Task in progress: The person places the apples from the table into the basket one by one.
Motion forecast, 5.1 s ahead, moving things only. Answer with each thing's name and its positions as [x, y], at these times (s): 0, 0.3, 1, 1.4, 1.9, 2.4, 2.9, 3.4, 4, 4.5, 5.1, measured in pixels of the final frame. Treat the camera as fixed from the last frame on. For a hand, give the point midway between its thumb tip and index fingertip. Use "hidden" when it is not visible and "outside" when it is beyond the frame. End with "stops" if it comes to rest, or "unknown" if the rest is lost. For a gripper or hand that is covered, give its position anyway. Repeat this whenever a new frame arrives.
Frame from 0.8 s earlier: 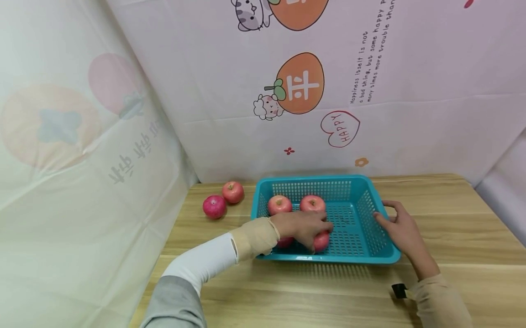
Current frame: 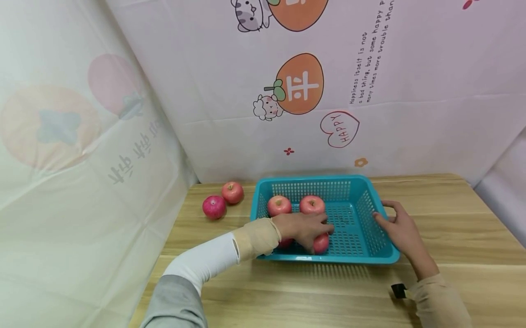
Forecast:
left hand: [328, 243] [329, 243] [330, 236] [328, 227] [319, 218] [311, 211] [300, 201] [288, 193] [271, 190] [258, 191] [248, 191]

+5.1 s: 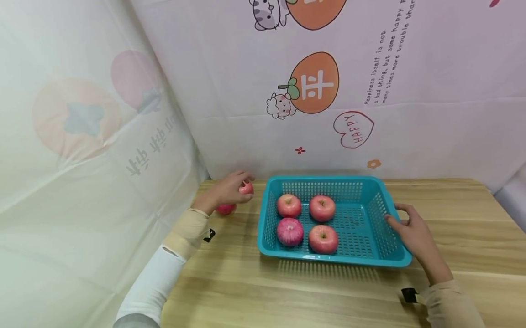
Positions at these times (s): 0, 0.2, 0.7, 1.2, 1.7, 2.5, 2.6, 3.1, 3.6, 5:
left hand: [258, 188] [256, 188] [250, 189] [243, 191] [240, 191] [238, 194] [237, 195] [237, 197] [236, 199] [237, 201]

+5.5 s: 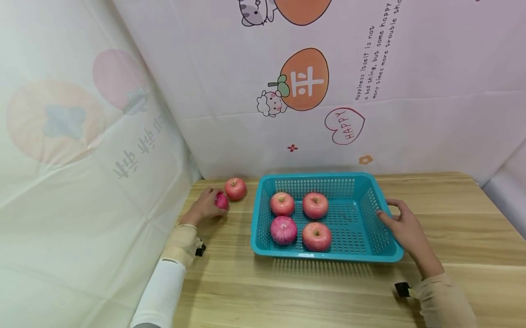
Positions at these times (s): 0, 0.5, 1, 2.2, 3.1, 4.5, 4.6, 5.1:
magenta onion: [218, 202] [217, 202] [216, 199] [220, 192] [224, 187] [232, 182] [234, 182] [239, 180]

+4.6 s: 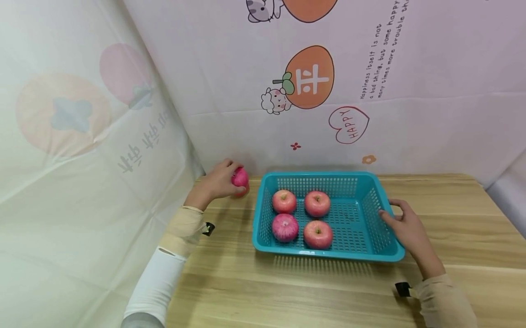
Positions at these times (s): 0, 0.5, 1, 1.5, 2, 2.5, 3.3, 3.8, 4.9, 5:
magenta onion: [237, 179] [242, 177] [248, 177] [255, 179] [261, 181] [268, 182] [282, 185] [293, 184] [313, 185] [314, 186]
left hand: [249, 178] [253, 177] [261, 178] [268, 180] [274, 181] [281, 184] [294, 186] [305, 186] [326, 187] [327, 187]

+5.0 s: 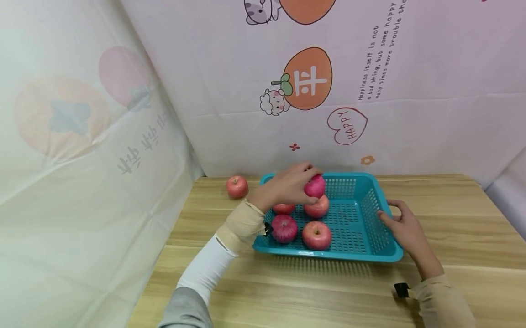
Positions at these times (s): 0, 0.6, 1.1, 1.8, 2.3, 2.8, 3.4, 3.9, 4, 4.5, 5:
magenta onion: [313, 187] [321, 190] [330, 197] [336, 207] [340, 211] [344, 217] [347, 223] [352, 227] [354, 228] [359, 230] [362, 232]
left hand: [326, 188] [334, 193] [342, 199] [349, 210] [353, 214] [358, 222] [361, 228] [365, 231] [366, 232] [371, 235] [374, 237]

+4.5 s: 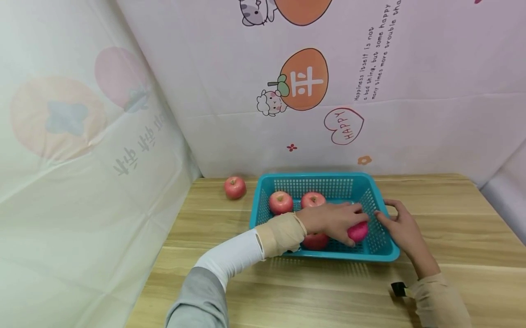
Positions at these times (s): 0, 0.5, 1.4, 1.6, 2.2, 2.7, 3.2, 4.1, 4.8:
left hand: [368, 235] [371, 237] [372, 242] [372, 243] [369, 244] [369, 245] [368, 246] [366, 242] [357, 230]

